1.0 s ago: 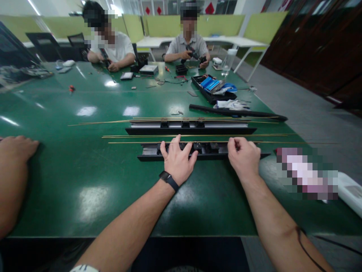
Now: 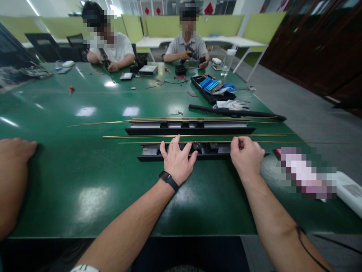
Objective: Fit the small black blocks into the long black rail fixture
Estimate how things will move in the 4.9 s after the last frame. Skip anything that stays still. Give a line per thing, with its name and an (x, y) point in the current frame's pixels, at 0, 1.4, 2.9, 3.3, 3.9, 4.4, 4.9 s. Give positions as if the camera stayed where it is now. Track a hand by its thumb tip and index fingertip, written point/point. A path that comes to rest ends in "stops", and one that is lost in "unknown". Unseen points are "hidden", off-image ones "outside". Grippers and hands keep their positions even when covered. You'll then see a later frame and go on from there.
long thin brass rod: (233, 142) (243, 143) (252, 143) (255, 143) (254, 142) (246, 142) (239, 142)

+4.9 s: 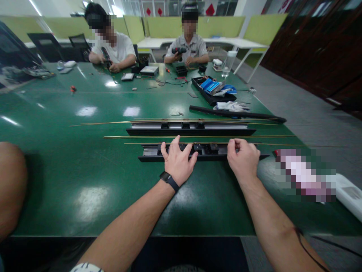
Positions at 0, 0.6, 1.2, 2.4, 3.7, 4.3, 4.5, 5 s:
long thin brass rod: (239, 144) (232, 143) (225, 144) (211, 143) (201, 143) (197, 143) (195, 143) (190, 143)
right hand: (232, 141)/(231, 144) (233, 142)/(232, 144) (233, 141)/(231, 145) (228, 142)/(226, 143) (228, 142)/(227, 142) (228, 142)/(227, 143) (224, 144)/(223, 143) (224, 144)/(222, 143)

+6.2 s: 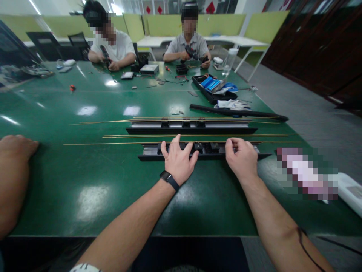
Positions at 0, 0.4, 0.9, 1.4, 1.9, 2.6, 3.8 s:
long thin brass rod: (184, 142) (181, 142) (180, 142) (177, 142) (176, 142) (173, 143) (165, 143)

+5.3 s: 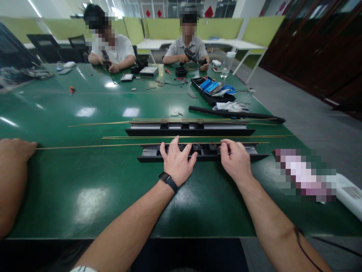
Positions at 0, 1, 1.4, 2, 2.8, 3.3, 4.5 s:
long thin brass rod: (159, 144) (156, 144) (156, 145) (154, 144) (150, 143) (148, 144) (154, 144)

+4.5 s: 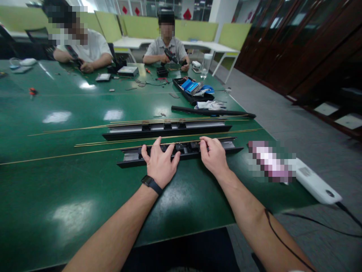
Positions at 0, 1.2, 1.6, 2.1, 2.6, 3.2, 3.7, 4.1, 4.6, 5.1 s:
long thin brass rod: (135, 147) (132, 147) (138, 146) (145, 146) (149, 146) (152, 146) (154, 145) (161, 144) (162, 145) (166, 144)
right hand: (202, 141)/(199, 139) (205, 139)/(204, 140) (208, 138)/(207, 140) (213, 137)/(211, 142) (213, 137)/(212, 143) (211, 138)/(210, 142) (206, 139)/(205, 142) (212, 138)/(211, 141) (208, 139)/(207, 142) (207, 140)/(206, 142)

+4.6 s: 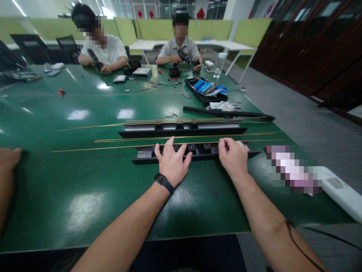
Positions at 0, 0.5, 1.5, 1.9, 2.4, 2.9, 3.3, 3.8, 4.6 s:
long thin brass rod: (174, 144) (178, 143) (186, 144) (190, 143) (191, 143) (196, 143) (201, 143) (206, 143) (211, 142)

